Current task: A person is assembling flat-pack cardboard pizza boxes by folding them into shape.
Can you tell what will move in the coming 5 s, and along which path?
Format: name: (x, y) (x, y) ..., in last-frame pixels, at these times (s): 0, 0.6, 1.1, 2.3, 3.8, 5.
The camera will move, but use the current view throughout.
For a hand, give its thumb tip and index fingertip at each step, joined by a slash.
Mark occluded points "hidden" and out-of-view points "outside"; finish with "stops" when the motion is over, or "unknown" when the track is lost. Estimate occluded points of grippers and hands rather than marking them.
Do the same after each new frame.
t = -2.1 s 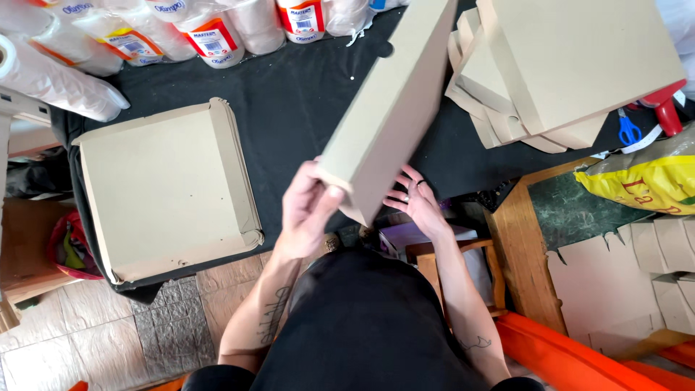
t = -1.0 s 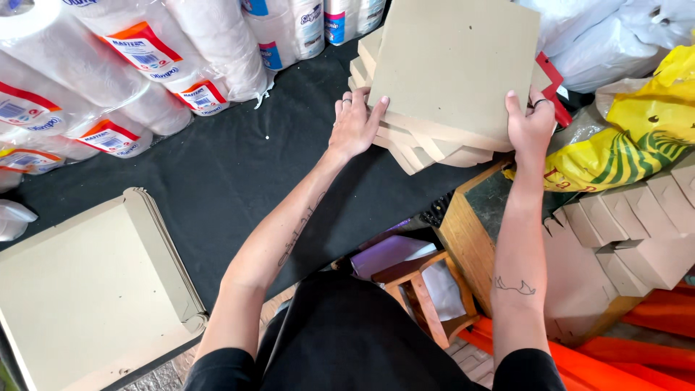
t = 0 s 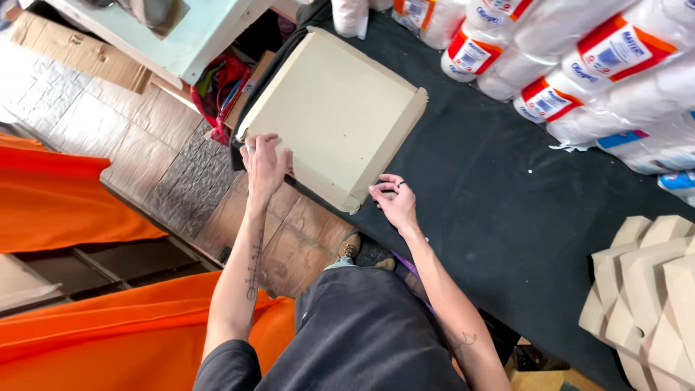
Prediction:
brown cardboard pizza box: (331, 117) (331, 117) (337, 113) (337, 113) (326, 69) (481, 199)
left hand: (288, 150)/(279, 139) (282, 120)/(253, 99) (285, 115)/(255, 91) (374, 200)/(370, 167) (293, 125)/(310, 107) (466, 263)/(472, 251)
right hand: (371, 191)/(379, 180) (352, 176)/(374, 175) (357, 173)/(378, 173) (387, 164)/(390, 153) (374, 170)/(396, 162) (517, 305)/(516, 289)

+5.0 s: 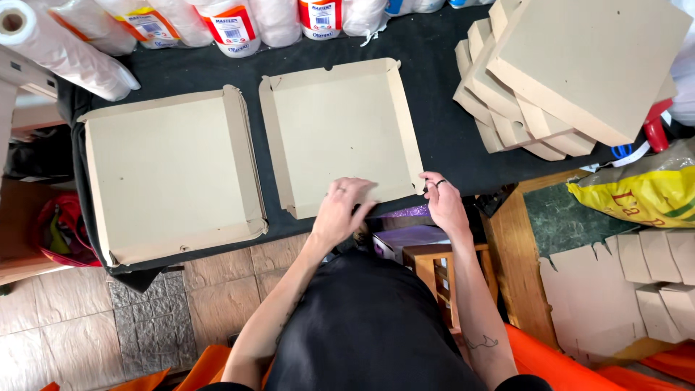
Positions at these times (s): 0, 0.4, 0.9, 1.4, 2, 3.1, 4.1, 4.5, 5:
brown cardboard pizza box: (341, 136) (342, 132) (339, 131) (337, 132) (337, 129) (332, 120) (331, 119) (346, 126) (341, 118)
left hand: (368, 195)/(365, 181) (396, 187)/(393, 186) (393, 178)/(392, 181) (393, 181)/(392, 183) (286, 180)/(292, 175) (370, 184)/(364, 188) (328, 178)/(343, 178) (306, 192)/(308, 181) (366, 187)/(354, 186)
right hand: (432, 187)/(423, 176) (423, 189)/(423, 184) (411, 179)/(413, 176) (409, 182)/(408, 170) (408, 196)/(406, 194) (394, 199)/(397, 196) (381, 194)/(387, 190) (388, 188)/(389, 173) (388, 199)/(393, 197)

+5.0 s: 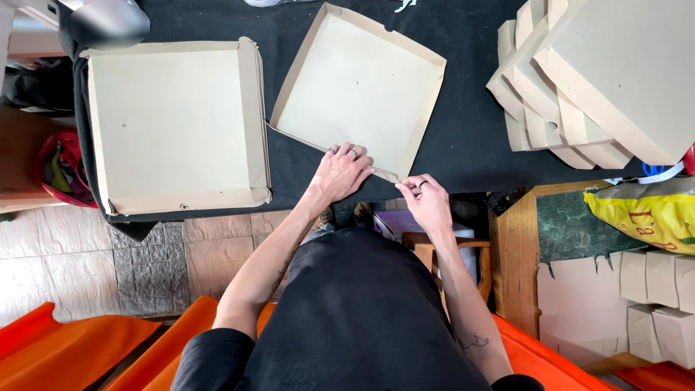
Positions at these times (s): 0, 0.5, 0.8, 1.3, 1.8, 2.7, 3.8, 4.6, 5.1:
brown cardboard pizza box: (361, 92) (361, 95) (366, 95) (369, 98) (373, 96) (403, 105) outside outside hidden
left hand: (375, 171)/(364, 167) (331, 146)/(342, 141) (297, 148)/(308, 139) (377, 180)/(365, 173) (375, 174)/(376, 171) (367, 162)/(369, 160) (681, 82)/(628, 48) (421, 140)/(423, 128) (150, 208)/(137, 204)
right hand: (396, 186)/(402, 185) (396, 183)/(399, 181) (427, 172)/(437, 149) (391, 191)/(396, 190) (394, 185)/(396, 185) (461, 163)/(471, 142) outside (648, 133)/(657, 141) (264, 207)/(255, 181)

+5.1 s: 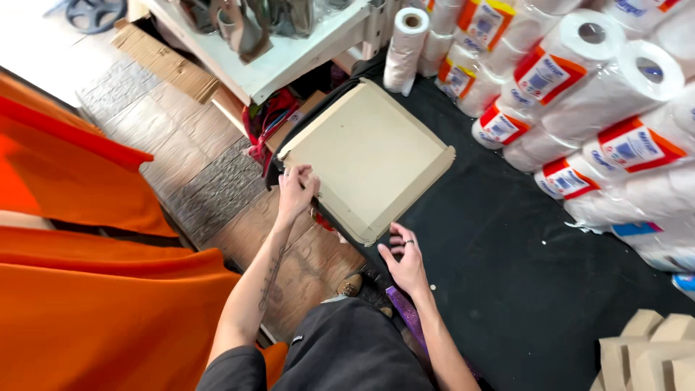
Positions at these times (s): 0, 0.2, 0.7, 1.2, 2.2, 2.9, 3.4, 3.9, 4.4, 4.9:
brown cardboard pizza box: (367, 160) (367, 160) (367, 155) (375, 140) (476, 245) (486, 249) (505, 255) stops
left hand: (315, 178)/(311, 169) (303, 153)/(283, 139) (302, 140)/(287, 132) (323, 122)/(311, 112) (479, 327)/(478, 325) (438, 271)/(452, 279) (449, 308)/(448, 296) (482, 328)/(474, 322) (478, 326)/(475, 327) (479, 329)/(475, 330)
right hand: (380, 247)/(390, 228) (351, 234)/(367, 208) (353, 231)/(366, 210) (357, 236)/(376, 211) (494, 352)/(497, 348) (507, 343)/(511, 341) (446, 326)/(464, 320) (490, 348)/(495, 352) (490, 352)/(494, 355) (487, 349)/(490, 350)

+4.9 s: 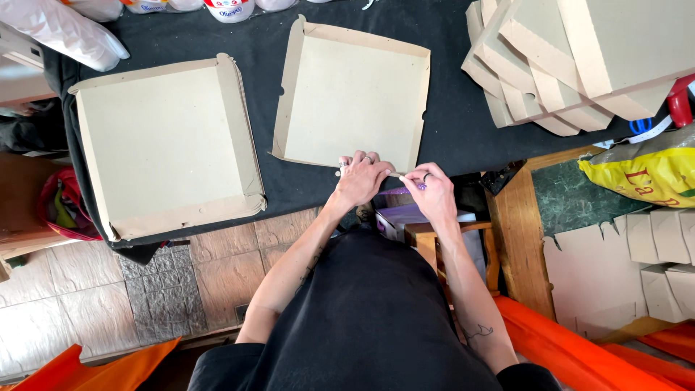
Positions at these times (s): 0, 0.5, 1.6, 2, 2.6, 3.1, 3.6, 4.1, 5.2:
brown cardboard pizza box: (352, 98) (358, 102) (340, 103) (337, 103) (337, 103) (336, 94) (335, 92) (368, 101) outside
left hand: (388, 171)/(389, 174) (286, 151)/(299, 145) (381, 168)/(379, 168) (380, 164)/(378, 165) (264, 152)/(278, 146) (360, 172)/(348, 166) (363, 167)/(357, 164) (413, 167)/(415, 170) outside
right hand: (405, 178)/(408, 176) (419, 170)/(421, 168) (401, 173)/(401, 169) (394, 167)/(394, 164) (396, 179)/(394, 173) (374, 186)/(376, 181) (375, 171)/(381, 165) (434, 149)/(420, 153) outside

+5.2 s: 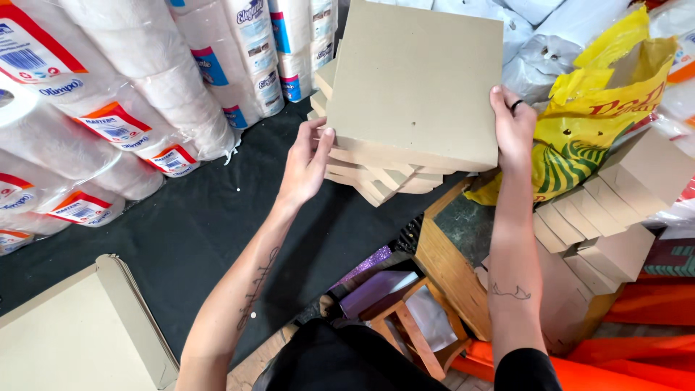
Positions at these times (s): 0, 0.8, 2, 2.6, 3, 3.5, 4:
brown cardboard pizza box: (416, 85) (402, 118) stops
brown cardboard pizza box: (76, 337) (76, 337) (55, 378) outside (21, 327) (250, 235) (250, 233)
left hand: (328, 131)/(325, 121) (226, 301)/(226, 293) outside outside outside (275, 315)/(279, 329) (301, 280)/(301, 279)
right hand: (490, 85)/(493, 82) (299, 240)/(298, 238) outside outside (179, 352)/(173, 334) (311, 270)/(321, 250) (320, 277)/(321, 272)

